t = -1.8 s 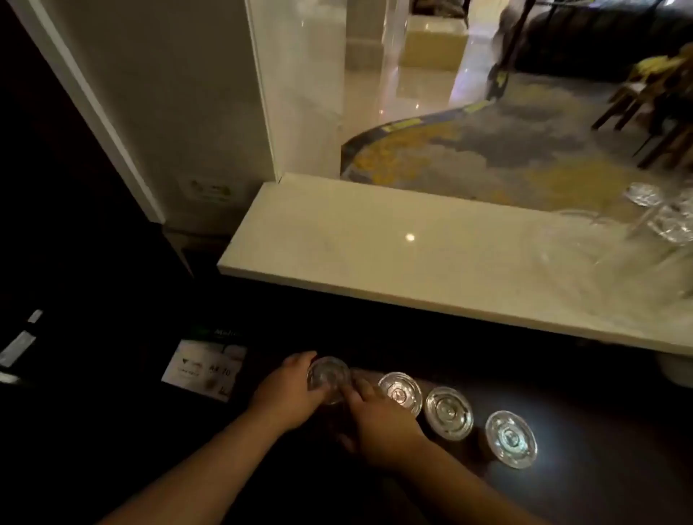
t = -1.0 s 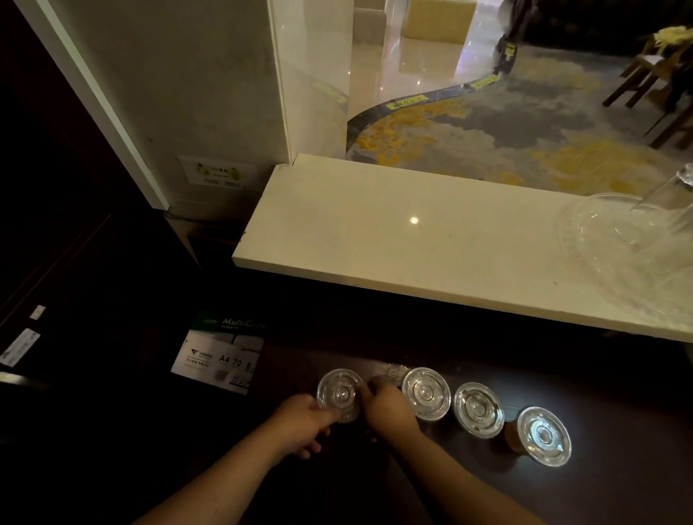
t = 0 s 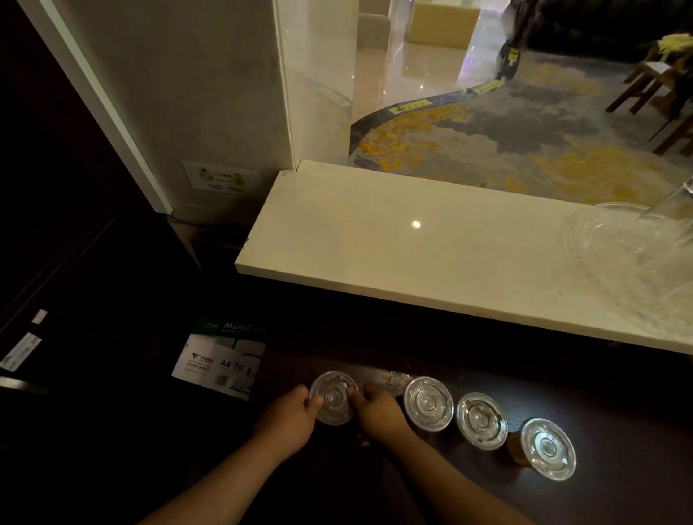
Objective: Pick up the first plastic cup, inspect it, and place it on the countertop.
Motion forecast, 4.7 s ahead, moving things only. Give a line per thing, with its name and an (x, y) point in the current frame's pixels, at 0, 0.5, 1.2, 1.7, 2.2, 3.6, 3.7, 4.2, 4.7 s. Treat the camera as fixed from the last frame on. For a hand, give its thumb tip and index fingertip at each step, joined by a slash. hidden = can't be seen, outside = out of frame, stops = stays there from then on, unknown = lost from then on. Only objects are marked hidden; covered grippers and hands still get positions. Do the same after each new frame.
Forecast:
lidded plastic cup of reddish-brown drink: (335, 398) (346, 398) (481, 118) outside outside outside outside (469, 93) (383, 200)
left hand: (321, 395)/(312, 408) (365, 408)/(351, 361) outside/(471, 28) unknown
right hand: (348, 388)/(351, 406) (373, 393)/(350, 397) (545, 92)/(500, 95) outside outside outside outside (476, 145)/(457, 120) (387, 236)/(372, 216)

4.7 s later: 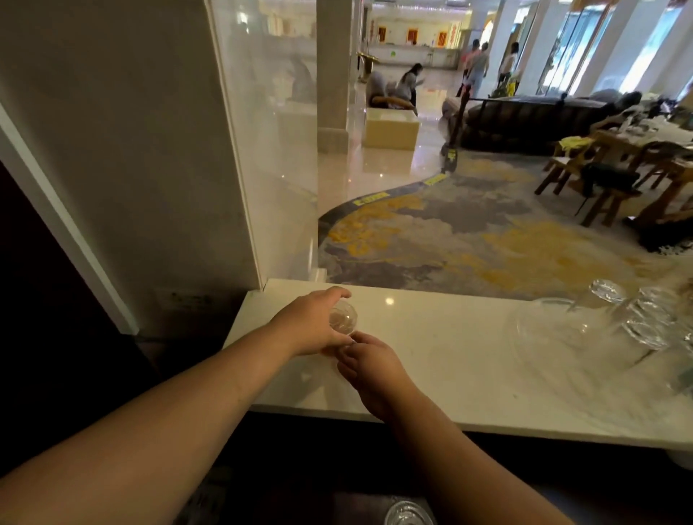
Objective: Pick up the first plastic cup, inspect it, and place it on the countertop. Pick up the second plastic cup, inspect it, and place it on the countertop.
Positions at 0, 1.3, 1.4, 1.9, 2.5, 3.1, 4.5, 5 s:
lidded plastic cup of reddish-brown drink: (341, 324) (336, 337) stops
lidded plastic cup of reddish-brown drink: (408, 515) outside outside outside outside outside (529, 249) (606, 220)
left hand: (354, 339)/(351, 293) outside outside outside outside outside (491, 212)/(460, 190) (563, 204)/(512, 140)
right hand: (346, 362)/(330, 344) outside outside outside outside outside (538, 225)/(502, 208) (600, 189)/(538, 185)

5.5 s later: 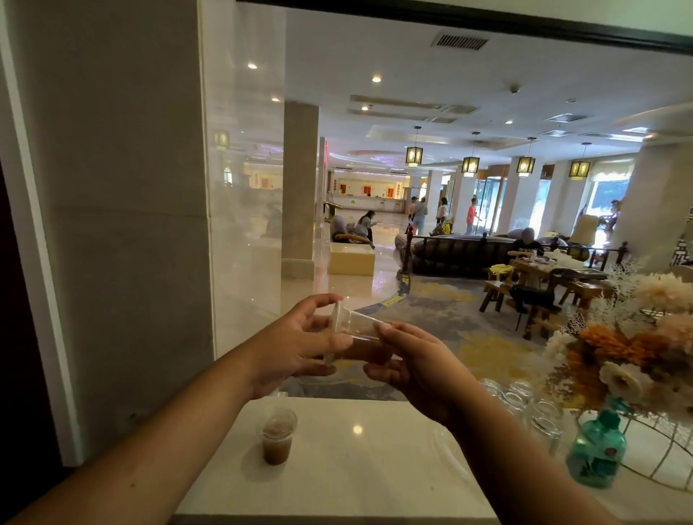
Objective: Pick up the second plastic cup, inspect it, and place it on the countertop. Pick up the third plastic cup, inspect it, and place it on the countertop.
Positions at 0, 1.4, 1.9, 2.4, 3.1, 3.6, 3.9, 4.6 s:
lidded plastic cup of reddish-brown drink: (361, 334) (360, 331) (368, 343) (339, 421) (327, 432) stops
left hand: (351, 336)/(346, 300) (335, 335)/(381, 341) (354, 321)/(348, 325) (351, 430)/(345, 393) (397, 494)/(393, 473) outside outside outside
right hand: (380, 328)/(366, 327) (352, 292)/(348, 286) (392, 355)/(382, 329) (341, 458)/(329, 444) (395, 510)/(384, 493) outside outside outside

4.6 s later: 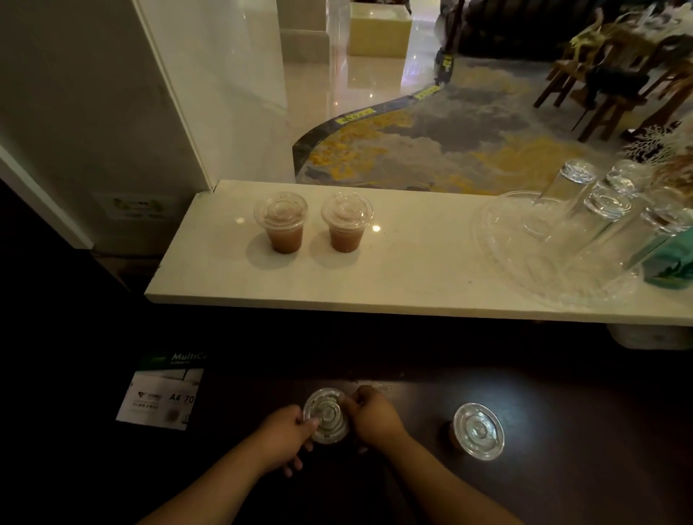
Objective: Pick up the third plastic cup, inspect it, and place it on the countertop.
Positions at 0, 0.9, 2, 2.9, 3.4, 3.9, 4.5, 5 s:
lidded plastic cup of dark drink: (327, 416) (327, 415) (338, 410) (391, 251) (466, 107) (471, 99) (477, 105) (466, 55)
left hand: (315, 420)/(309, 428) (316, 395)/(307, 408) (357, 426)/(342, 369) (416, 232)/(382, 197) (435, 120)/(435, 45) (460, 92)/(436, 23) (448, 103)/(448, 10) (406, 30)/(504, 92)
right hand: (337, 394)/(349, 405) (337, 416)/(340, 431) (360, 394)/(337, 414) (409, 236)/(391, 251) (507, 80)/(469, 108) (507, 86)/(476, 86) (515, 96)/(482, 98) outside

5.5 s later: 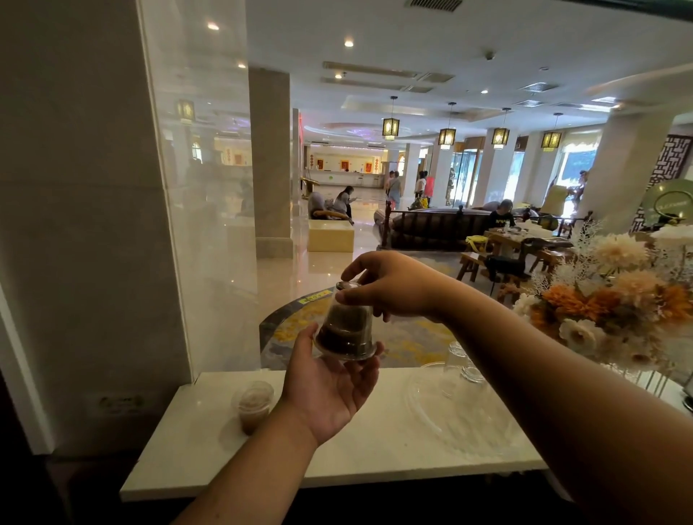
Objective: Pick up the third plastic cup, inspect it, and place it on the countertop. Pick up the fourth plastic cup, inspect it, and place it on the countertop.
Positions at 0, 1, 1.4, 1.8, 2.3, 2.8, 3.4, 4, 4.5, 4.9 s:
lidded plastic cup of dark drink: (348, 325) (361, 390) (357, 402) (348, 404) stops
left hand: (321, 318)/(370, 334) (376, 399)/(370, 362) (368, 411)/(362, 378) (410, 411)/(407, 387) outside outside outside outside outside outside
right hand: (339, 293)/(344, 278) (369, 420)/(356, 410) (362, 428)/(349, 419) (407, 434)/(398, 418) outside outside outside outside outside outside

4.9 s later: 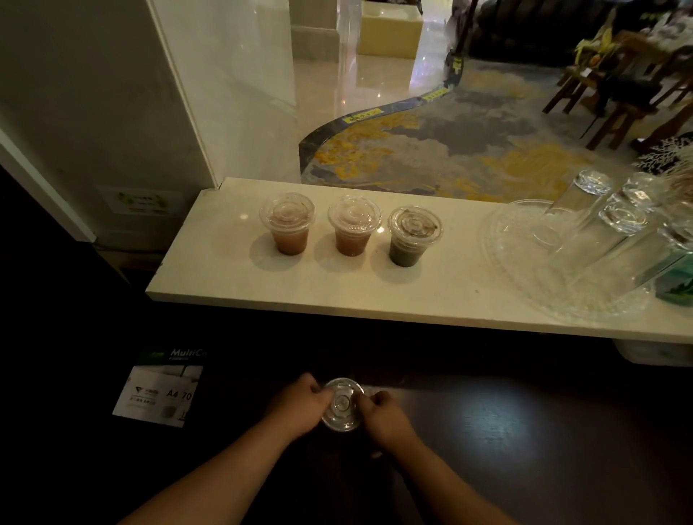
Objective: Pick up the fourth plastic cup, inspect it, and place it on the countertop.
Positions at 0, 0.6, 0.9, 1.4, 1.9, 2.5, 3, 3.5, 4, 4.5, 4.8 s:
lidded plastic cup of orange drink: (342, 405) (353, 395) (354, 396) (385, 339) outside hidden hidden hidden hidden hidden hidden
left hand: (332, 388)/(319, 398) (363, 402)/(353, 359) (371, 410)/(359, 363) (409, 359)/(388, 311) outside outside outside outside outside/(571, 50) outside/(591, 56) outside/(589, 61)
right hand: (354, 391)/(361, 406) (359, 396)/(347, 407) (377, 397)/(349, 402) (396, 344)/(373, 353) (600, 7)/(527, 67) outside outside outside outside outside outside

